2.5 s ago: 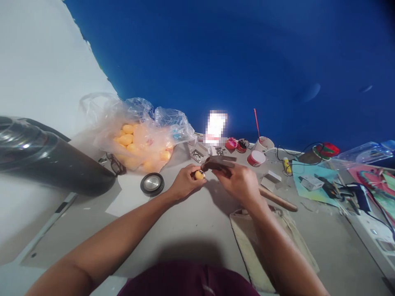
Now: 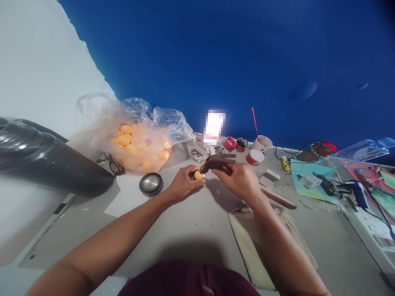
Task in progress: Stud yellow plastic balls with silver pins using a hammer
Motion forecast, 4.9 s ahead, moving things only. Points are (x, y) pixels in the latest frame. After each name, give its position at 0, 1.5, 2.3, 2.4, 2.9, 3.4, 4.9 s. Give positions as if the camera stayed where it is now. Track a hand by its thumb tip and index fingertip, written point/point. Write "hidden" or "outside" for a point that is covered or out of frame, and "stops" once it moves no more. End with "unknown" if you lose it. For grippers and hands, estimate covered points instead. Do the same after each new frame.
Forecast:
claw hammer with wooden handle: (228, 168) (219, 186) stops
yellow ball studded with silver pins: (198, 175) (189, 171) (189, 172) (189, 172) (189, 172) (193, 163) (201, 173)
silver pin: hidden hidden hidden hidden (217, 150) (207, 170) (206, 173)
left hand: (205, 179)/(204, 173) (194, 159)/(194, 171) (194, 158)/(196, 171) (194, 157)/(196, 171) (192, 156)/(196, 170) (199, 166)/(198, 157) (207, 179)/(205, 168)
right hand: (217, 168)/(219, 168) (222, 159)/(222, 162) (222, 152)/(219, 152) (222, 151)/(220, 151) (221, 149)/(219, 149) (209, 170)/(208, 171) (206, 175)/(208, 175)

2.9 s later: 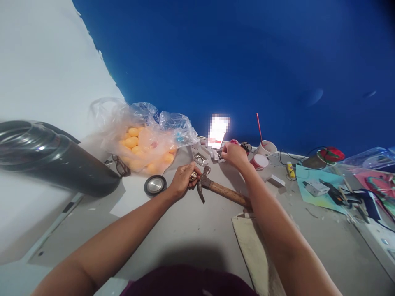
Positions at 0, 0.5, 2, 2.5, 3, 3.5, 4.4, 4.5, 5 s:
yellow ball studded with silver pins: (193, 176) (197, 167) (205, 177) (205, 178) (204, 179) (206, 180) (198, 171) (197, 170) (193, 168)
silver pin: (221, 154) (211, 174) (209, 178) (210, 178) (209, 179) (211, 180) hidden hidden hidden
left hand: (197, 160)/(200, 174) (203, 170)/(202, 161) (210, 183)/(209, 172) (210, 183)/(209, 173) (209, 182)/(208, 175) (213, 185)/(209, 175) (200, 170)/(201, 167) (197, 166)/(200, 164) (199, 174)/(198, 162)
right hand: (225, 153)/(223, 153) (212, 174)/(212, 175) (210, 179)/(211, 180) (210, 179)/(211, 180) (208, 180)/(211, 182) (211, 181)/(214, 182) (210, 186)/(216, 184) (211, 190)/(216, 184) (219, 184)/(221, 186)

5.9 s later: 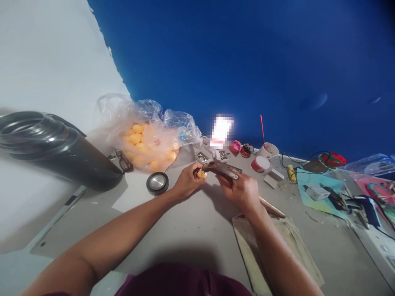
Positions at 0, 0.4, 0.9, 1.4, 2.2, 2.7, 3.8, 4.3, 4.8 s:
claw hammer with wooden handle: (231, 173) (231, 174) (234, 169) (235, 170) (233, 176) (236, 170) (235, 190) stops
left hand: (206, 180)/(206, 172) (207, 179)/(207, 171) (208, 182)/(209, 172) (209, 181)/(209, 172) (209, 183)/(209, 175) (209, 176)/(207, 168) (203, 181)/(209, 172) (204, 182)/(209, 167) (199, 163)/(203, 163)
right hand: (219, 177)/(221, 174) (220, 176)/(221, 172) (223, 175)/(224, 172) (222, 176)/(225, 174) (223, 175)/(225, 175) (226, 173)/(229, 172) (223, 174)/(223, 178) (222, 175)/(222, 179) (219, 181)/(221, 181)

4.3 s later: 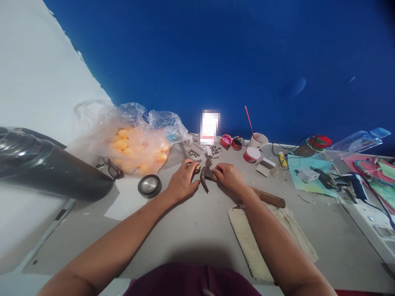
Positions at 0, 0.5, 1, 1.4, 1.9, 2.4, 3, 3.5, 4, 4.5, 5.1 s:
claw hammer with wooden handle: (228, 183) (243, 186) stops
yellow ball studded with silver pins: (196, 169) (191, 165) (187, 171) (185, 175) (187, 174) (187, 174) (189, 173) (193, 172) (194, 169) (198, 169) (197, 169)
silver pin: hidden hidden hidden hidden hidden hidden (197, 154) (203, 173) (204, 170) stops
left hand: (198, 180)/(201, 164) (189, 161)/(195, 161) (190, 160)/(193, 168) (188, 159)/(190, 172) (188, 159)/(190, 171) (189, 159)/(191, 171) (189, 159)/(193, 169) (192, 163)/(197, 166) (192, 163)/(198, 163) (198, 170)/(197, 165) (198, 170)/(197, 166)
right hand: (215, 170)/(216, 174) (213, 177)/(215, 176) (212, 177)/(215, 176) (213, 172)/(214, 175) (193, 152)/(193, 155) (194, 152)/(193, 154) (201, 154)/(199, 157) (204, 171)/(206, 174) (207, 171)/(207, 172) (206, 172)/(206, 172) (209, 168)/(210, 170)

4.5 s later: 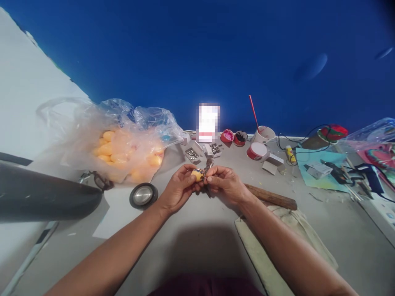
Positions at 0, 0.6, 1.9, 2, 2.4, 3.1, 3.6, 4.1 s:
left hand: (198, 177)/(197, 169) (197, 177)/(197, 170) (205, 187)/(200, 173) (206, 187)/(200, 173) (206, 188)/(199, 176) (206, 189)/(202, 177) (203, 185)/(206, 176) (207, 185)/(202, 175)

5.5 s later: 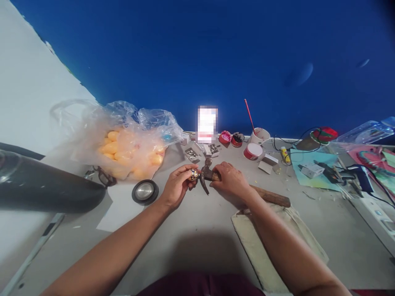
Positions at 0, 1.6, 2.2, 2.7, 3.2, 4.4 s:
claw hammer with wooden handle: (232, 183) (227, 161) (227, 167) (225, 169) (232, 175) (226, 183)
left hand: (193, 170)/(197, 167) (200, 179)/(197, 167) (201, 181)/(197, 170) (201, 181)/(196, 170) (197, 178)/(195, 168) (195, 174)/(191, 164)
right hand: (212, 181)/(214, 174) (212, 169)/(210, 164) (211, 174)/(209, 168) (213, 173)/(210, 166) (221, 178)/(216, 174) (217, 146)/(215, 146)

